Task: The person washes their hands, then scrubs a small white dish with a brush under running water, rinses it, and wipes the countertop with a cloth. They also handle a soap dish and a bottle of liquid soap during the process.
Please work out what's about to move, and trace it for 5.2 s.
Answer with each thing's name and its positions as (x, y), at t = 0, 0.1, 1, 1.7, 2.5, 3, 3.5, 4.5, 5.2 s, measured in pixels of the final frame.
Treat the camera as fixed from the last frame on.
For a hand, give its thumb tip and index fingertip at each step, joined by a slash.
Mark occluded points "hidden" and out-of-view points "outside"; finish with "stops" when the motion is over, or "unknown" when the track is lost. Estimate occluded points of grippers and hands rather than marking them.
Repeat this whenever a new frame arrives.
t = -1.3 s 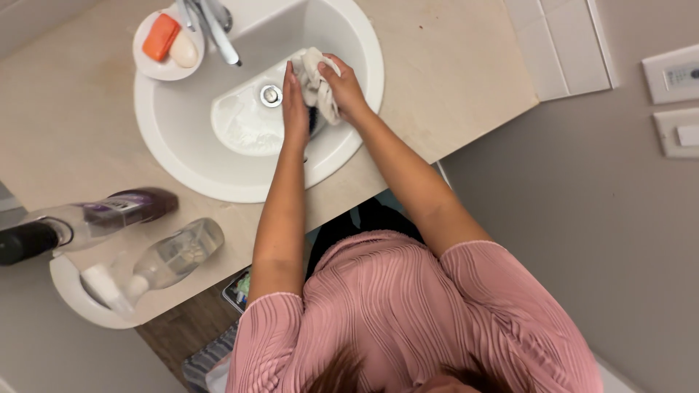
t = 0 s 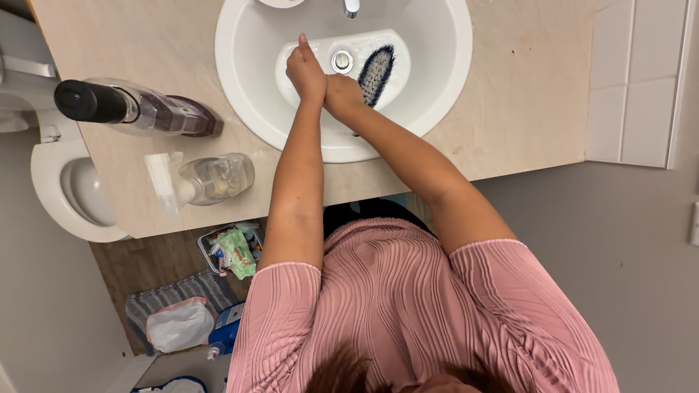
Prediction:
white cleaning cloth: hidden hidden (359, 66) (588, 18) outside (514, 7) (566, 28) (489, 108) (619, 111)
left hand: (302, 38)/(310, 66) (297, 38)/(308, 65) (341, 23)/(355, 41) (446, 3)/(447, 11) (435, 9)/(437, 17) (430, 16)/(432, 24) (405, 28)/(407, 37) (404, 75)/(407, 80) (399, 82)/(396, 84)
right hand: (322, 95)/(326, 97) (321, 91)/(325, 91) (349, 93)/(357, 63) (577, 30)/(601, 8) outside (522, 3)/(505, 4) (607, 12)/(603, 9) (466, 116)/(479, 95) (619, 116)/(616, 109)

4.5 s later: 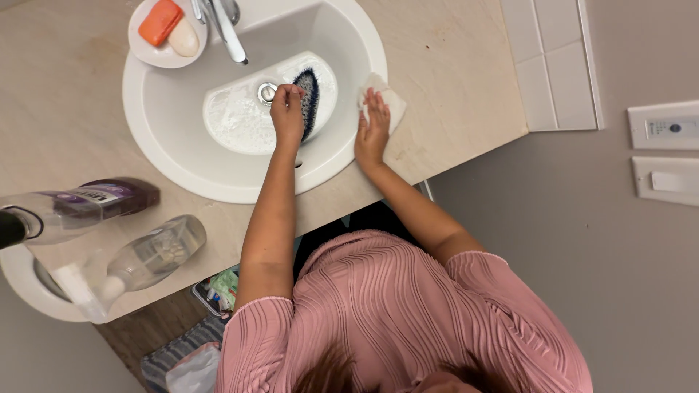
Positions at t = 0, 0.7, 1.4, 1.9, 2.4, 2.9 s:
white cleaning cloth: (382, 100) (508, 72) (402, 34) (311, 96) outside outside
left hand: (294, 88)/(300, 92) (294, 96)/(292, 98) (291, 86)/(292, 87) (291, 75)/(291, 75) (288, 50)/(292, 46) (298, 12)/(303, 5)
right hand: (365, 113)/(369, 90) (508, 77)/(507, 70) (396, 35)/(397, 17) (316, 75)/(313, 68) outside outside

